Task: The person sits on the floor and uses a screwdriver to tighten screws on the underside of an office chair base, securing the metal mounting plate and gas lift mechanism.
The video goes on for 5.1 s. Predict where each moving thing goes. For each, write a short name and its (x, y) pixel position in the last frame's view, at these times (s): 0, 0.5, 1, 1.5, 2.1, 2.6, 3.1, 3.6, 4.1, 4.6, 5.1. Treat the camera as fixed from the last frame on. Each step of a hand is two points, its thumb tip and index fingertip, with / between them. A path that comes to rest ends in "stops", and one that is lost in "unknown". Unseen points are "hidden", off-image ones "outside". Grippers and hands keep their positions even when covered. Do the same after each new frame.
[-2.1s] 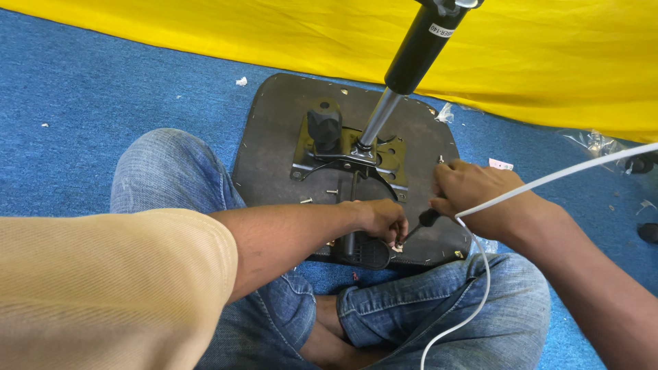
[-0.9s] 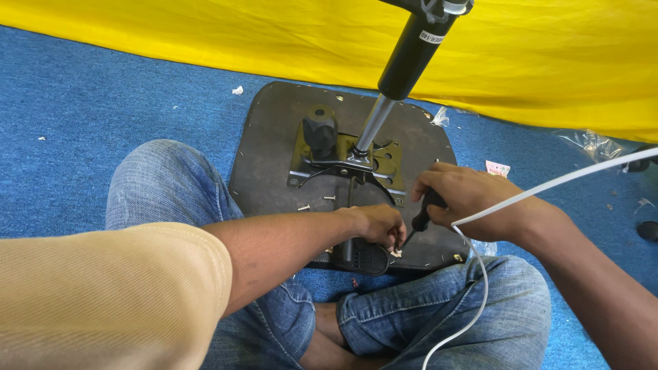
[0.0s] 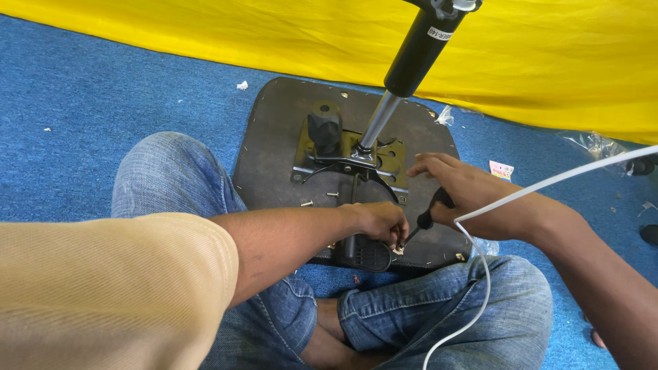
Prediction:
right hand: (434, 208)/(412, 169) (439, 210)/(444, 196) (438, 197)/(454, 195) (440, 185)/(457, 198) (444, 190)/(466, 211) (440, 192)/(456, 204) (438, 193)/(462, 210) (435, 196)/(455, 205) (433, 200)/(454, 212) (435, 193)/(462, 202) (438, 193)/(461, 203)

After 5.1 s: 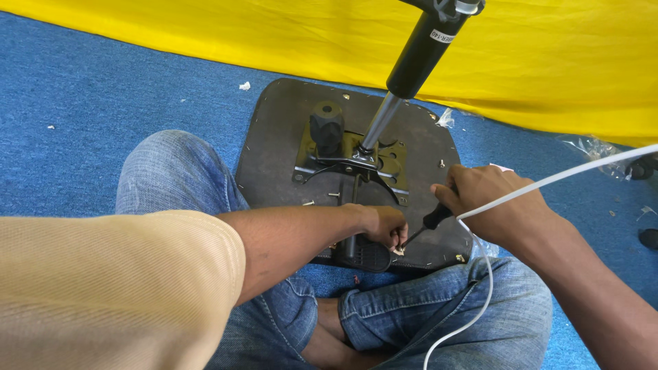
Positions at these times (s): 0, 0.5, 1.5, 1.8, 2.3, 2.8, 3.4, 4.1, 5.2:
right hand: (442, 195)/(464, 204) (431, 188)/(452, 188) (434, 207)/(441, 198) (431, 217)/(425, 191) (436, 215)/(437, 203) (433, 217)/(421, 195) (428, 213)/(432, 189) (437, 197)/(460, 212) (439, 209)/(444, 201)

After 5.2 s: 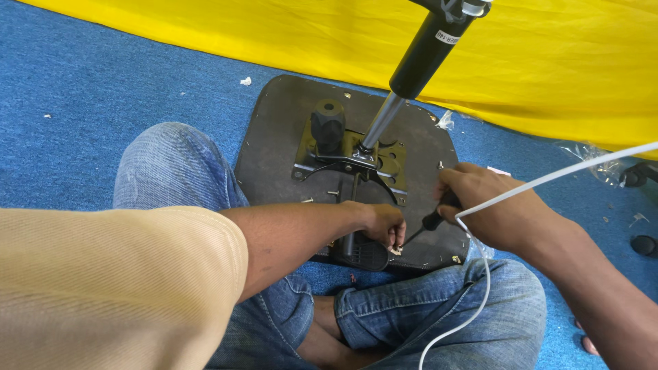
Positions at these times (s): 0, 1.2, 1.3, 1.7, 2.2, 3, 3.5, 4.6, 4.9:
right hand: (441, 212)/(446, 204) (433, 205)/(443, 199) (431, 214)/(430, 190) (437, 205)/(447, 200) (441, 194)/(460, 201) (429, 200)/(433, 189) (438, 203)/(456, 199) (443, 199)/(456, 202) (430, 192)/(448, 183)

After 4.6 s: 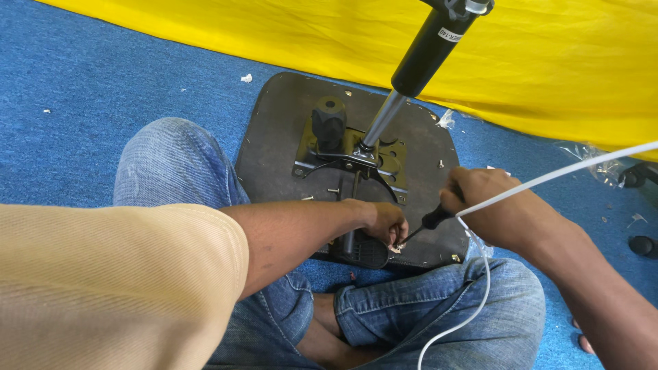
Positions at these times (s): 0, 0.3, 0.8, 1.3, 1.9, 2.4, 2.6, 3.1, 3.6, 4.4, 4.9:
black-handled screwdriver: (431, 220) (429, 217) (428, 216) (423, 217) (433, 216) (438, 221) (432, 219) (428, 217) (423, 216) (428, 208) (440, 197)
left hand: (389, 247)/(398, 244) (391, 246)/(398, 241) (390, 248)/(398, 243) (391, 249)/(400, 245) (392, 247)/(398, 242) (392, 247)/(400, 241) (392, 248)/(398, 243) (391, 248)/(399, 244) (393, 249)/(400, 248) (399, 244)/(399, 241) (394, 226)/(390, 221)
right hand: (445, 196)/(458, 199) (432, 189)/(450, 181) (426, 193)/(450, 173) (430, 201)/(444, 183) (443, 190)/(454, 185) (450, 192)/(477, 204) (440, 211)/(443, 198) (440, 209)/(439, 198) (430, 210)/(435, 190) (444, 205)/(444, 188) (456, 180)/(473, 175)

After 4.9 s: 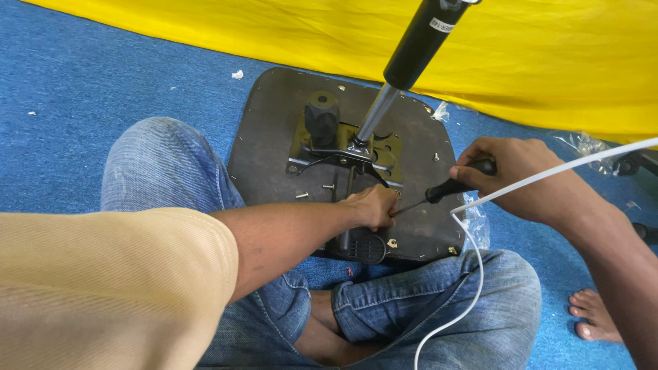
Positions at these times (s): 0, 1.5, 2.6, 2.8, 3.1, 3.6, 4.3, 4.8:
black-handled screwdriver: (436, 193) (452, 203) (491, 227) (493, 228) (492, 231) (491, 227) (486, 231) (489, 233)
left hand: (390, 223)/(386, 218) (388, 235)/(382, 217) (400, 248)/(416, 225) stops
right hand: (452, 176)/(468, 171) (470, 186)/(480, 184) (508, 202)/(519, 206) (513, 203)/(523, 211) (518, 199)/(525, 205) (517, 194)/(526, 205) (492, 201)/(525, 230) (497, 212)/(525, 234)

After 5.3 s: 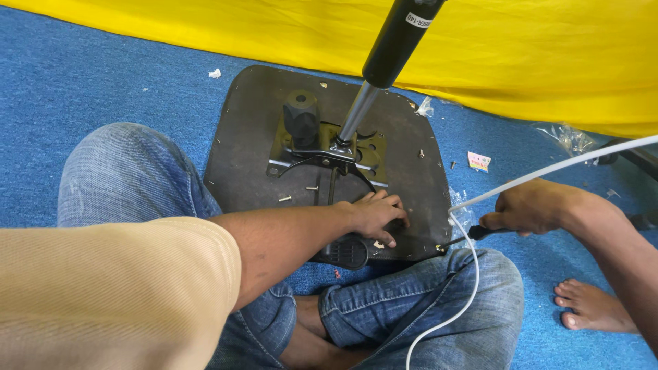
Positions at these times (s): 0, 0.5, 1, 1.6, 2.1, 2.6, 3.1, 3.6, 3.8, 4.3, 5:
black-handled screwdriver: (478, 232) (476, 235) (475, 226) (478, 227) (478, 225) (476, 223) (474, 225) (473, 223) (472, 221) stops
right hand: (477, 221)/(510, 233) (480, 232)/(494, 228) (469, 218)/(483, 209) (477, 219)/(493, 209) (482, 212)/(489, 203) (482, 201)/(497, 207) (477, 203)/(493, 213) (472, 205)/(489, 209) (471, 205)/(498, 214) (475, 203)/(482, 200) (467, 204)/(475, 192)

